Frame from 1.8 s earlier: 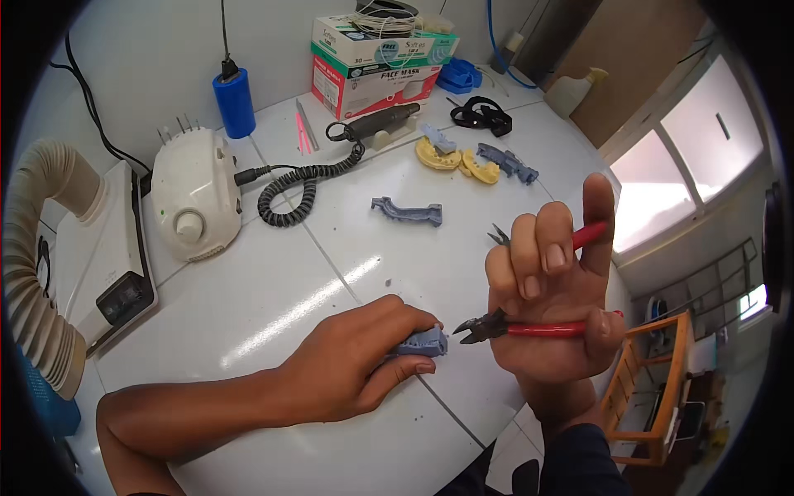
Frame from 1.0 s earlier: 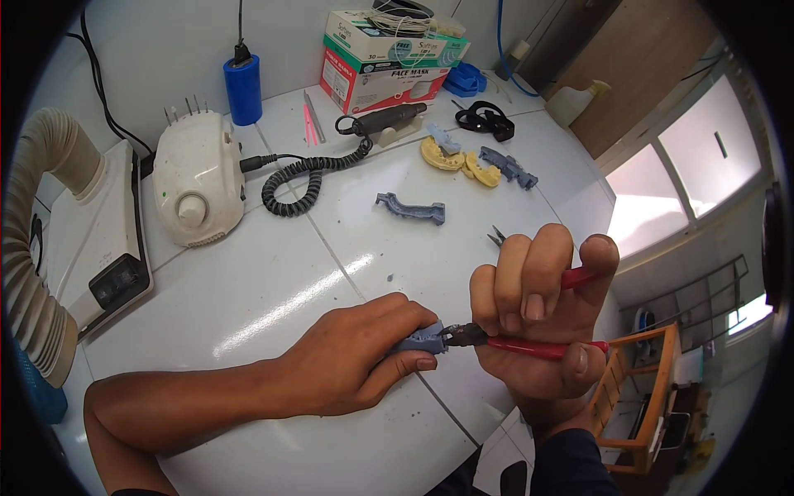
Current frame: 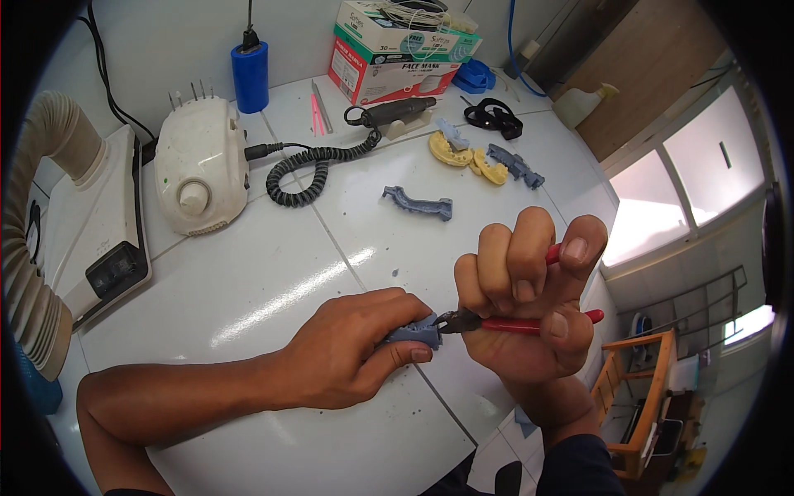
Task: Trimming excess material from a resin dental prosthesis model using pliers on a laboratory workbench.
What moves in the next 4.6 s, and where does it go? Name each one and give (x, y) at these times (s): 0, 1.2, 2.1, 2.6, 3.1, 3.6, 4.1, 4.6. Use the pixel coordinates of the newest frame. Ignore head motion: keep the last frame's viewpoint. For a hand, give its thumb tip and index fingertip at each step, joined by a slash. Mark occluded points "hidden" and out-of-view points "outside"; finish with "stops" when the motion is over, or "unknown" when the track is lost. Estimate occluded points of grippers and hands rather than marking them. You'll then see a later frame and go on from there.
red-handled cutting pliers: (481, 322) (484, 319) (487, 312) (482, 314) (474, 325) (473, 324) (522, 304) (512, 245)
blue-gray resin dental model: (413, 334) (415, 336) (413, 333) (410, 337) (409, 341) (410, 342) (410, 317) (390, 291)
left hand: (425, 358)/(426, 327) (428, 357)/(425, 333) (425, 357)/(424, 329) (422, 360)/(424, 333) (423, 363)/(414, 345) (419, 367)/(417, 339) (427, 347)/(437, 315) (414, 310)/(404, 291)
right hand: (559, 340)/(575, 255) (545, 324)/(578, 269) (580, 299)/(575, 161) (574, 291)/(564, 155) (540, 306)/(563, 251) (533, 313)/(553, 253) (635, 271)/(583, 147) (621, 183)/(551, 102)

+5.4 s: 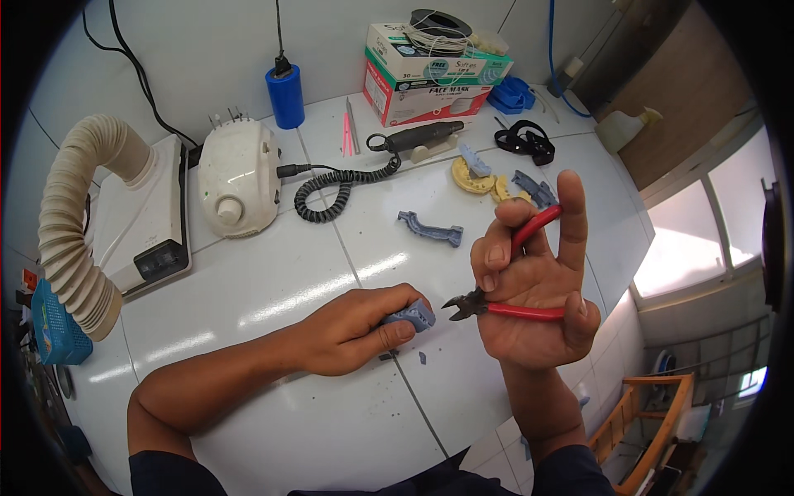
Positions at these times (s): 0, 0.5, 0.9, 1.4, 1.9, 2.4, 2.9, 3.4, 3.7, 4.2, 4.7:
red-handled cutting pliers: (486, 305) (468, 308) (471, 306) (466, 301) (459, 298) (457, 288) (454, 286) (457, 291) (458, 290) (461, 287) (472, 285)
blue-gray resin dental model: (411, 316) (412, 323) (412, 320) (410, 316) (406, 314) (404, 306) (399, 303) (405, 308) (406, 307) (405, 308) (413, 309)
left hand: (417, 328)/(423, 321) (415, 342)/(423, 325) (416, 336)/(419, 323) (414, 331)/(417, 317) (417, 327)/(413, 320) (407, 312)/(411, 323) (403, 306)/(404, 323) (408, 315)/(412, 321) (410, 316)/(413, 321) (416, 321)/(413, 317) (422, 330)/(403, 311)
right hand: (587, 311)/(560, 167) (591, 295)/(560, 172) (592, 284)/(541, 169) (583, 277)/(532, 167) (556, 278)/(525, 166) (541, 270)/(504, 154) (532, 275)/(513, 167) (523, 274)/(527, 202) (518, 274)/(535, 216) (528, 281)/(531, 192) (521, 243)/(517, 205)

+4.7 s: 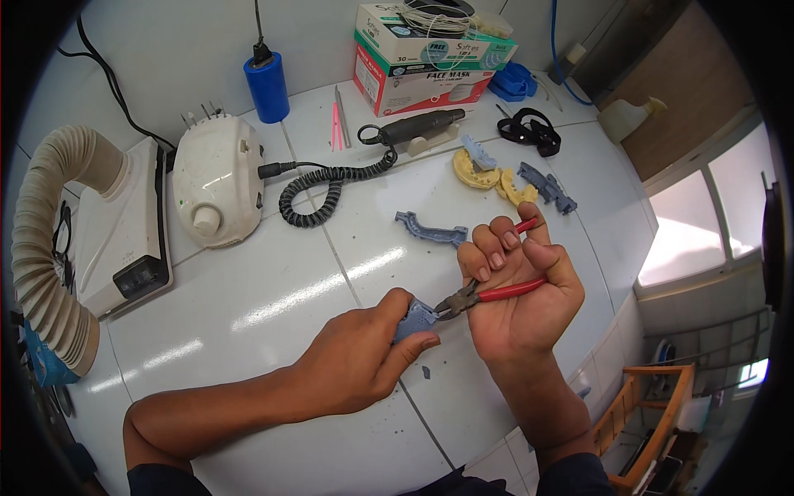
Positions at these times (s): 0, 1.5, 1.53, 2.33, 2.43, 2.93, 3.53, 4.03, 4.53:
red-handled cutting pliers: (479, 295) (472, 350) (467, 348) (488, 285) (483, 279) (472, 297) (464, 300) (465, 295) (464, 303)
blue-gray resin dental model: (414, 320) (423, 340) (422, 340) (397, 311) (397, 311) (388, 306) (384, 314) (387, 317) (385, 322)
left hand: (425, 343)/(403, 322) (421, 355)/(439, 333) (421, 355)/(438, 333) (403, 327)/(414, 307) (399, 326)/(417, 303) (401, 334)/(394, 291) (402, 335)/(397, 296) (396, 336)/(398, 300) (398, 335)/(399, 305)
right hand: (534, 249)/(528, 205) (557, 402)/(620, 275) (552, 404)/(616, 278) (433, 320)/(430, 288) (426, 320)/(421, 290) (411, 317)/(412, 280) (402, 326)/(402, 294) (402, 325)/(405, 304) (399, 330)/(409, 316)

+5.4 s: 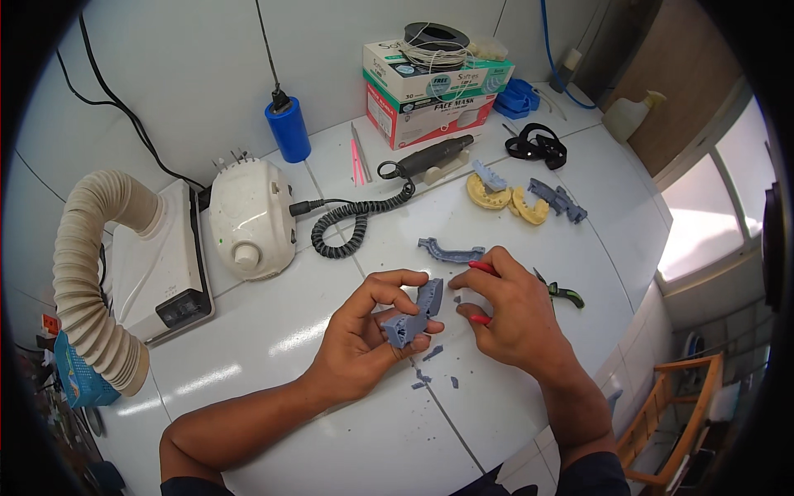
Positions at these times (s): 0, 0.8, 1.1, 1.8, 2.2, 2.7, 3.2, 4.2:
red-handled cutting pliers: (478, 298) (512, 352) (517, 388) (528, 362) (528, 369) (528, 370) (558, 396) (535, 396)
blue-gray resin dental model: (417, 315) (408, 305) (421, 328) (417, 326) (411, 336) (412, 334) (426, 346) (429, 371)
left hand: (426, 343)/(413, 308) (405, 318)/(397, 302) (416, 339)/(411, 316) (412, 333)/(410, 294) (403, 339)/(421, 287) (407, 338)/(422, 288) (427, 348)/(428, 290) (436, 391)/(440, 358)
right hand: (468, 313)/(463, 285) (515, 371)/(548, 324) (511, 418)/(541, 378) (520, 395)/(551, 358) (518, 401)/(563, 352) (522, 400)/(563, 355) (591, 391)/(627, 326) (605, 429)/(636, 284)

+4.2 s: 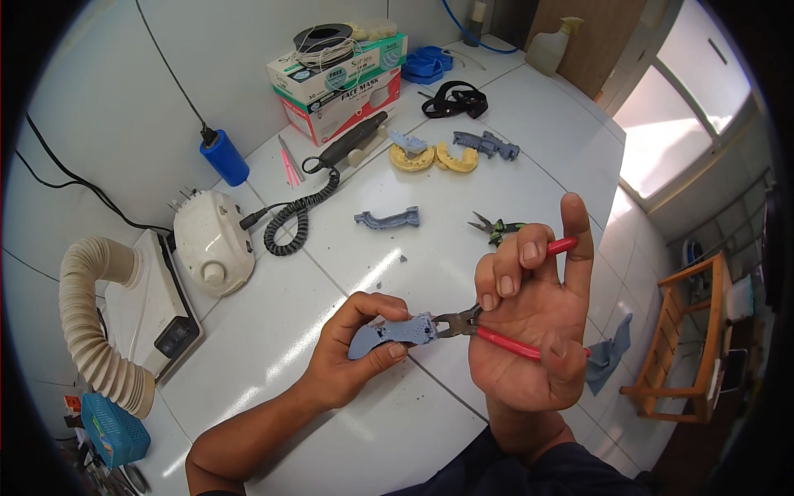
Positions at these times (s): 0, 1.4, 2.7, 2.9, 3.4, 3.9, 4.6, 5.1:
red-handled cutting pliers: (475, 326) (472, 328) (479, 343) (490, 333) (463, 345) (458, 346) (453, 354) (458, 355)
blue-gray resin dental model: (391, 332) (398, 349) (398, 347) (392, 332) (395, 335) (396, 338) (401, 344) (400, 346)
left hand: (404, 350)/(398, 318) (416, 366)/(410, 333) (405, 368)/(410, 337) (404, 351)/(403, 314) (408, 352)/(400, 319) (408, 355)/(402, 322) (412, 361)/(407, 332) (410, 360)/(405, 333)
right hand: (558, 345)/(563, 192) (541, 330)/(555, 219) (538, 339)/(571, 301) (553, 335)/(579, 284) (509, 400)/(562, 260) (508, 406)/(557, 262) (502, 437)/(539, 230) (522, 395)/(545, 220)

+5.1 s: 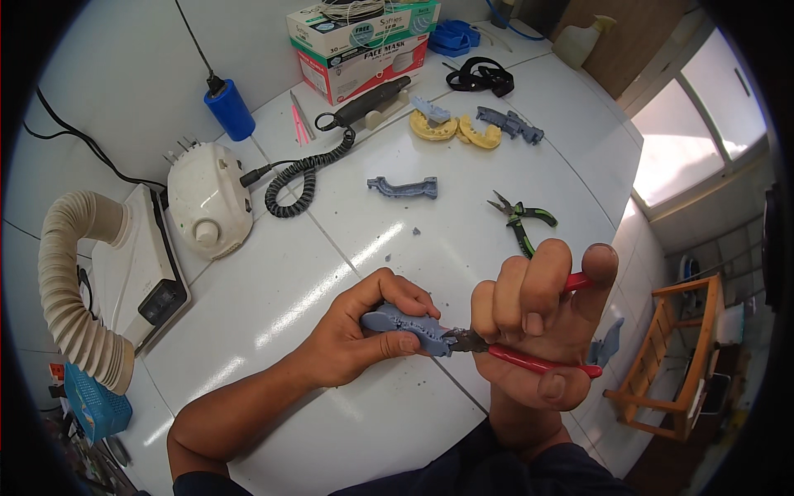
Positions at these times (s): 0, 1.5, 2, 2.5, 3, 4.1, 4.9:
red-handled cutting pliers: (488, 345) (487, 338) (482, 339) (481, 339) (481, 340) (541, 312) (491, 334)
left hand: (419, 342)/(415, 313) (420, 338)/(418, 311) (421, 339)/(418, 312) (420, 337)/(420, 312) (420, 339)/(418, 313) (427, 346)/(407, 321) (428, 352)/(439, 304)
right hand: (551, 393)/(592, 207) (551, 398)/(601, 195) (533, 389)/(584, 192) (533, 368)/(577, 271) (522, 355)/(575, 303) (616, 341)/(645, 193) (559, 386)/(616, 213)

